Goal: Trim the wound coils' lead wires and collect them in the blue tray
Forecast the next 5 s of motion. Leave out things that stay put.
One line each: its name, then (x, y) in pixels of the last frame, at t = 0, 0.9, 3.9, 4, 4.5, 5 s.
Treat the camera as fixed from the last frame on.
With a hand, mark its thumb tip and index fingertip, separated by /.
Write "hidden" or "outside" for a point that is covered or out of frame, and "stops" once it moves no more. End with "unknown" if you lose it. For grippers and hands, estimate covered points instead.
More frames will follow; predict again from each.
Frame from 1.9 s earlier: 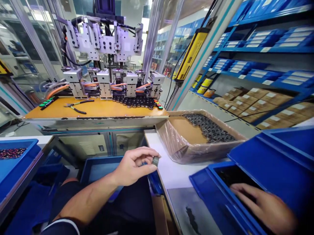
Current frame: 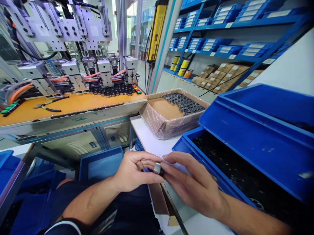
grey stator core with black end caps: (158, 168) (156, 168) (48, 132) (37, 126) (37, 89) outside
left hand: (164, 187)/(162, 161) (162, 185)/(160, 161) (49, 140)/(52, 127) (43, 133)/(42, 121) (44, 94)/(39, 82) outside

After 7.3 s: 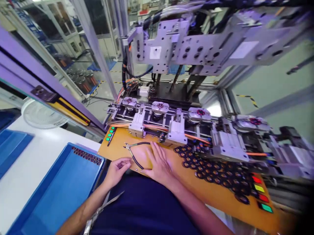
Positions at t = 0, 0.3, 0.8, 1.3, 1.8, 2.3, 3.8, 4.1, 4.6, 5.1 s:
black-handled wire cutters: (135, 151) (135, 151) (129, 159) (137, 147) (164, 138) (141, 91) (140, 97) (141, 97) (139, 97) (175, 95)
left hand: (131, 165)/(131, 161) (129, 164)/(132, 161) (133, 160)/(137, 160) (143, 150)/(144, 146) (130, 152)/(136, 157) (137, 157)/(137, 154) (135, 153)/(135, 154) (136, 153)/(134, 154) (130, 152)/(133, 155) (134, 154)/(134, 155)
right hand: (144, 169)/(148, 150) (138, 158)/(138, 149) (141, 163)/(133, 163) (140, 161)/(136, 150) (164, 140)/(153, 133) (130, 88)/(137, 98) (130, 96)/(132, 100) (130, 97)/(130, 99) (129, 97)/(130, 99) (165, 93)/(166, 100)

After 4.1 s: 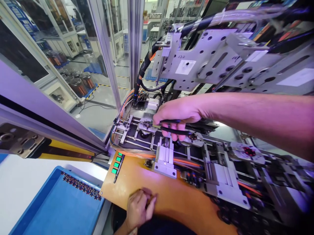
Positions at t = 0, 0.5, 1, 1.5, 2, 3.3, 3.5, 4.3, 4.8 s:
black-handled wire cutters: (169, 127) (167, 126) (232, 136) (235, 145) (259, 141) outside outside outside outside
left hand: (152, 197)/(152, 201) (145, 197)/(150, 202) (152, 201)/(151, 202) (151, 199)/(150, 201) (151, 200)/(150, 202) (158, 204)/(151, 202) (159, 206)/(149, 200) unknown
right hand: (153, 125)/(155, 130) (152, 126)/(157, 132) (212, 128)/(219, 143) (222, 139)/(235, 155) (248, 142)/(256, 157) outside outside outside outside

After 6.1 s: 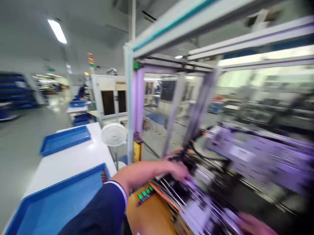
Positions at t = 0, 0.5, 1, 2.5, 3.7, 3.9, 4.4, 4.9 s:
copper-wound coil: (189, 180) (172, 203) (152, 228) outside stops
copper-wound coil: outside outside outside outside (156, 232) stops
grey stator core with black end caps: hidden hidden hidden hidden outside outside outside (196, 190)
left hand: (190, 183)/(188, 179) (178, 196)/(179, 188) outside outside outside/(162, 224) outside outside outside/(157, 209)

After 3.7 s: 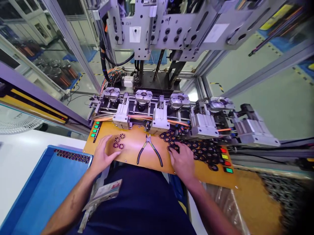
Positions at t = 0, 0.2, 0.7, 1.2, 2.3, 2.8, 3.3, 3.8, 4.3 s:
grey stator core with black end caps: (173, 148) (161, 151) (136, 146) (118, 94) (111, 92) stops
grey stator core with black end caps: hidden hidden hidden hidden hidden hidden (185, 155) (155, 153) (149, 96)
left hand: (120, 150)/(113, 135) (133, 157)/(134, 144) (137, 153)/(137, 140) (115, 143)/(109, 131) (117, 142)/(112, 132) (116, 102)/(114, 92) (124, 121)/(122, 106) (155, 161)/(157, 147) (119, 142)/(118, 135)
right hand: (172, 152)/(168, 149) (164, 154)/(160, 153) (138, 149)/(134, 150) (117, 95)/(117, 98) (119, 92)/(112, 94) (174, 147)/(167, 138) (183, 158)/(179, 156) (160, 157)/(157, 158) (152, 101)/(148, 103)

